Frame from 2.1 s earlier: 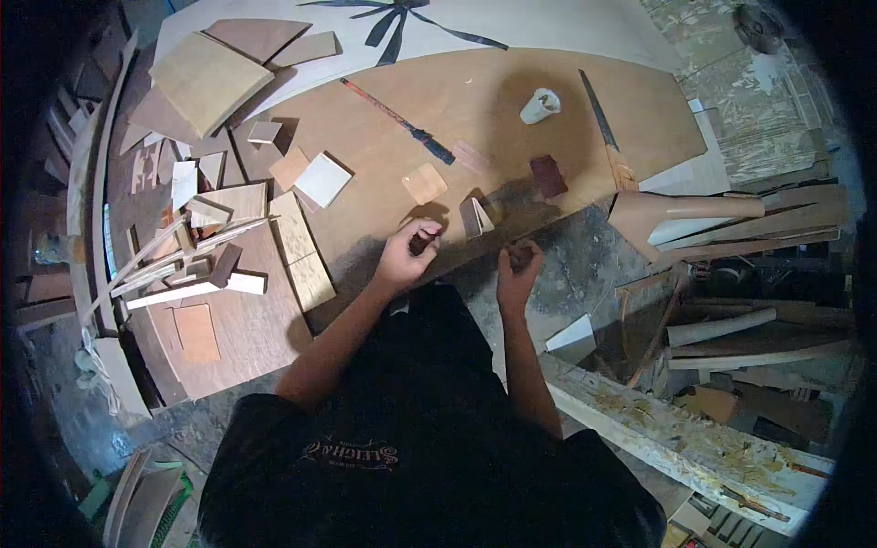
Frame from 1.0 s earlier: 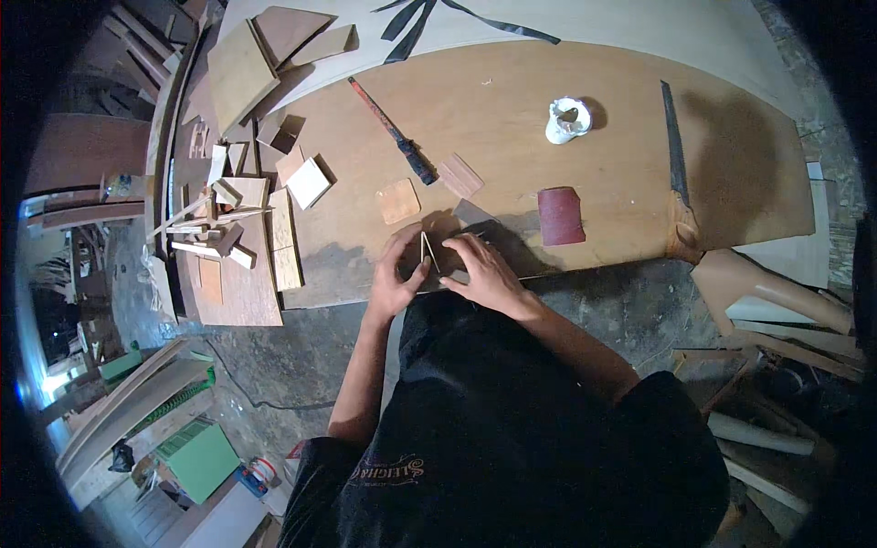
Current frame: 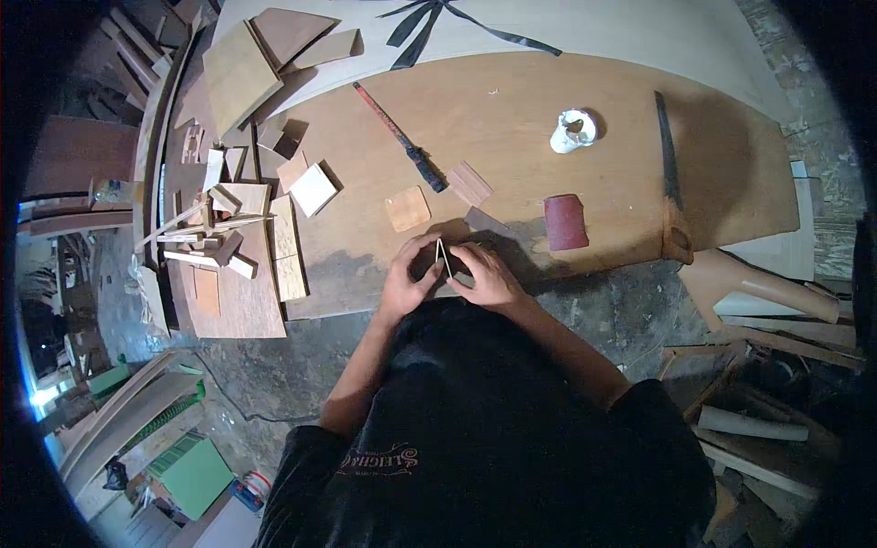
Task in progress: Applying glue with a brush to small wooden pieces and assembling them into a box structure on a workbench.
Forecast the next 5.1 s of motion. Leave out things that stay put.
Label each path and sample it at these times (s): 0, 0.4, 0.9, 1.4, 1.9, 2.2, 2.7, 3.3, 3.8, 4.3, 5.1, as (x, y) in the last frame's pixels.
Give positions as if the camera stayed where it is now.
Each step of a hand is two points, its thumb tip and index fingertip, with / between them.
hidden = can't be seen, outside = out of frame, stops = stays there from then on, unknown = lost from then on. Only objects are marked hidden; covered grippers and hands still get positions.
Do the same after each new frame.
small thin brown plywood rectangle: (478, 219) (478, 219) (478, 219) (478, 219) (478, 219) (478, 219) (478, 219) (480, 226) (473, 233) (470, 248) (446, 257)
left hand: (438, 268)/(437, 238) (440, 268)/(438, 239) (442, 269)/(438, 237) (440, 271)/(438, 239) (441, 268)/(438, 239) (441, 268)/(438, 239) (439, 275)/(426, 235) (420, 250)/(405, 232) (419, 243)/(412, 228) (451, 243)/(454, 244) (413, 257)/(421, 267)
right hand: (452, 281)/(452, 249) (455, 279)/(455, 248) (456, 278)/(455, 246) (458, 278)/(455, 249) (457, 277)/(456, 248) (458, 276)/(456, 247) (467, 284)/(462, 248) (492, 244)/(497, 217) (483, 239)/(487, 228) (487, 241)/(482, 241) (472, 204)/(465, 210)

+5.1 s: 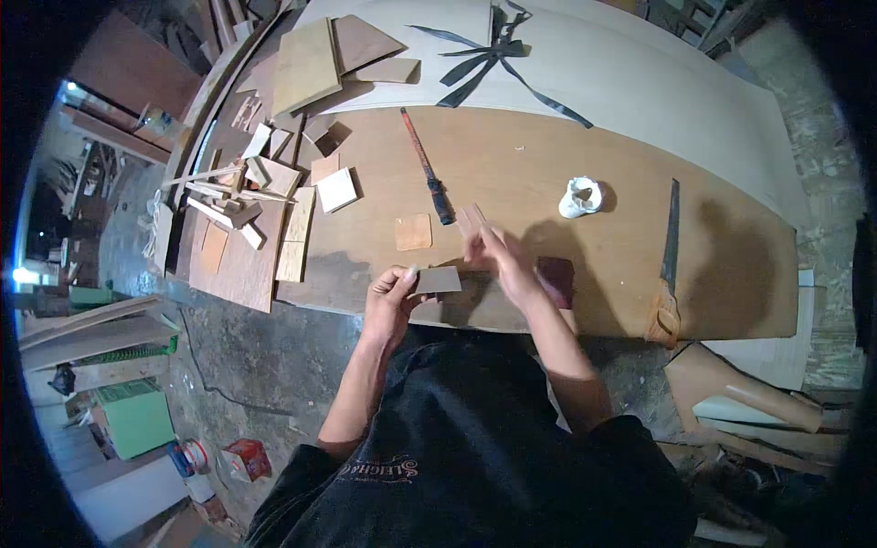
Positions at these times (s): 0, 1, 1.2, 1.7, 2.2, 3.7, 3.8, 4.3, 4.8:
small thin brown plywood rectangle: (437, 281) (331, 283) (336, 223) (361, 210) (364, 242) (376, 249) (372, 249) (379, 248) (367, 264)
orange hacksaw blade with black handle: (428, 167) (406, 198) (399, 253) (395, 297) (390, 289) (393, 310) (391, 309) (398, 295) (389, 299)
white square plywood piece: (337, 189) (337, 189) (337, 189) (358, 222) (360, 259) (369, 266) (369, 266) (371, 265) (351, 268)
left hand: (407, 270)/(412, 282) (336, 291)/(347, 274) (331, 236)/(340, 221) (371, 244)/(357, 195) (359, 267)/(357, 227) (360, 286)/(373, 259) (353, 284)/(369, 259) (386, 282)/(372, 245) (360, 288)/(357, 257)
right hand: (473, 238)/(466, 243) (432, 266)/(429, 241) (411, 322)/(412, 300) (389, 362)/(394, 347) (400, 346)/(402, 330) (400, 364)/(404, 349) (399, 363)/(403, 348) (403, 353)/(408, 339) (397, 352)/(404, 337)

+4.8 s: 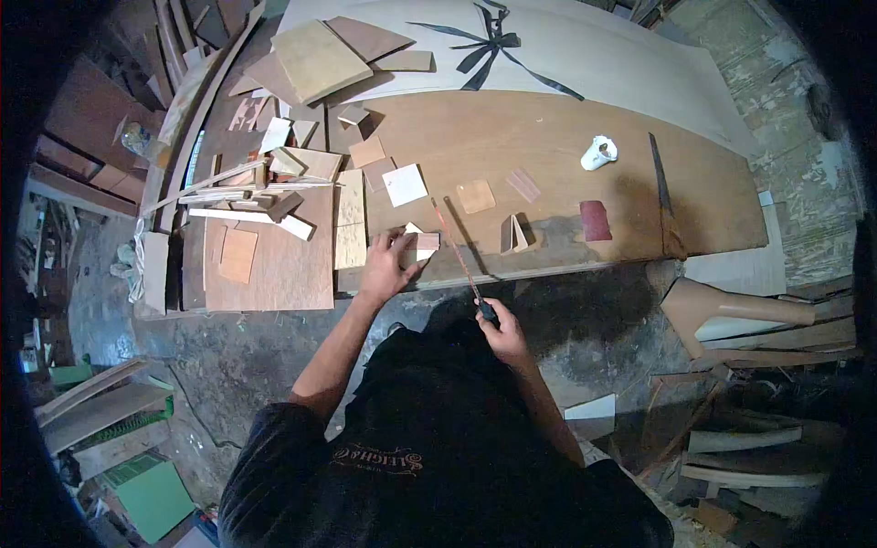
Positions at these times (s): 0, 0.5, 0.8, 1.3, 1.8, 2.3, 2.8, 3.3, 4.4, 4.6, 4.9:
left hand: (422, 266)/(413, 235) (428, 263)/(422, 234) (427, 259)/(419, 236) (427, 256)/(417, 238) (426, 243)/(415, 228) stops

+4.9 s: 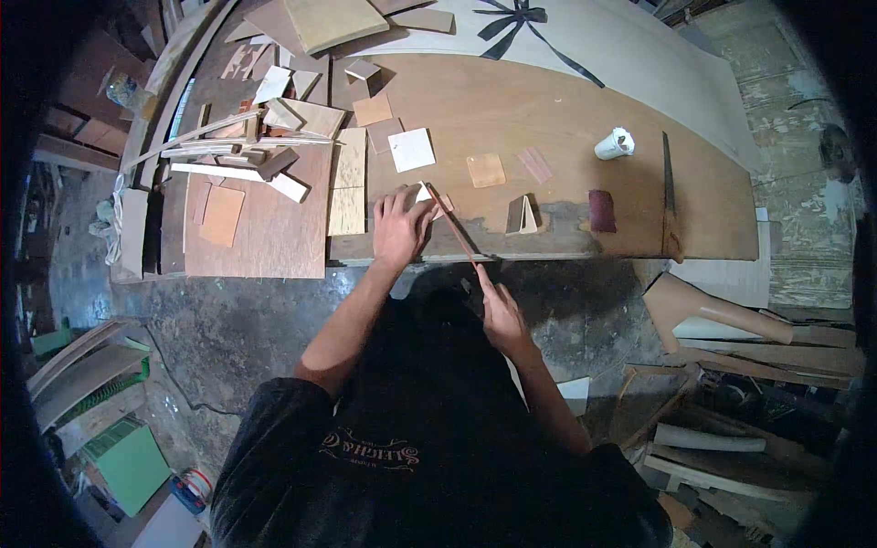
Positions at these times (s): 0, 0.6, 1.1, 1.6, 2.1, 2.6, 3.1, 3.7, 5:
small thin brown plywood rectangle: (437, 207) (435, 209) (431, 207) (361, 86) (368, 77) (396, 91) (465, 161) (458, 162) (464, 172)
orange hacksaw blade with black handle: (465, 244) (467, 245) (467, 233) (474, 196) (462, 191) (478, 191) (481, 205) (477, 214) (482, 197)
small wooden box block: (363, 75) (363, 75) (363, 75) (363, 75) (356, 73) (383, 90) (448, 171) stops
left hand: (433, 214)/(429, 204) (435, 218)/(425, 201) (431, 221)/(418, 200) (364, 92)/(351, 88) (367, 69)/(357, 68) (408, 100)/(393, 80) (454, 186)/(450, 159) (449, 169)/(445, 158) (459, 185)/(451, 163)
right hand: (489, 300)/(483, 265) (486, 296)/(486, 268) (483, 288)/(485, 258) (492, 259)/(495, 227) (469, 251)/(476, 223) (484, 251)/(494, 222) (483, 271)/(494, 237) (482, 279)/(489, 237) (487, 265)/(494, 224)

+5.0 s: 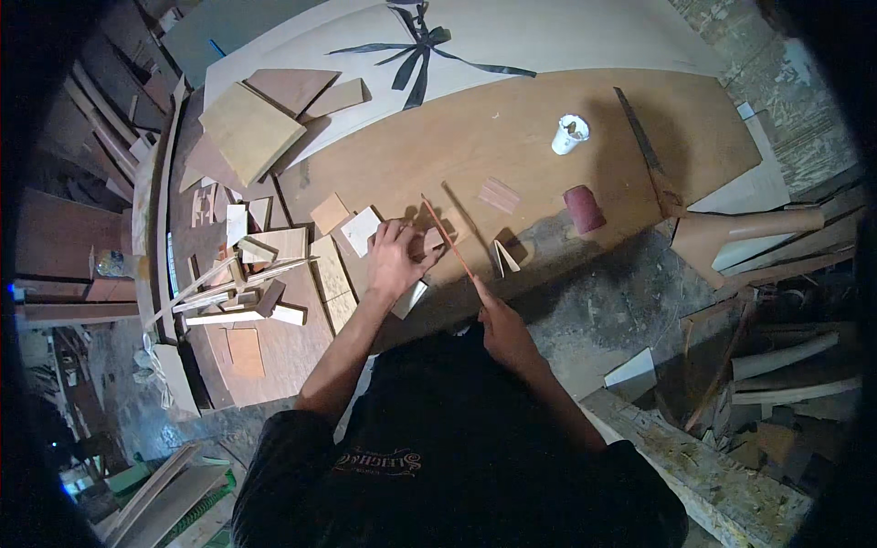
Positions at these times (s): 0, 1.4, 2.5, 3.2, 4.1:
orange hacksaw blade with black handle: (458, 255) (460, 280) stops
right hand: (487, 316)/(479, 276) (482, 336)/(478, 299) (479, 347)/(477, 306) (472, 347)/(470, 299) (476, 353)/(471, 301)

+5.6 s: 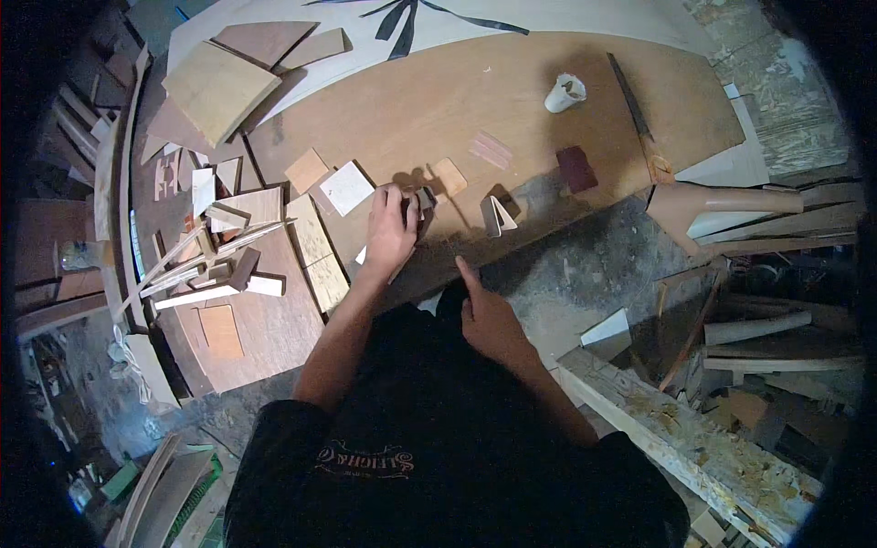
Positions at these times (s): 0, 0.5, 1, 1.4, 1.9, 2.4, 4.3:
orange hacksaw blade with black handle: (451, 245) (449, 240) (450, 234) (447, 228) (451, 232) (454, 237) (457, 251)
right hand: (466, 307)/(465, 261) (465, 283)/(467, 259) (469, 293)/(460, 238) (466, 285)/(455, 229) (471, 302)/(467, 243) (476, 309)/(470, 252) (464, 316)/(472, 267)

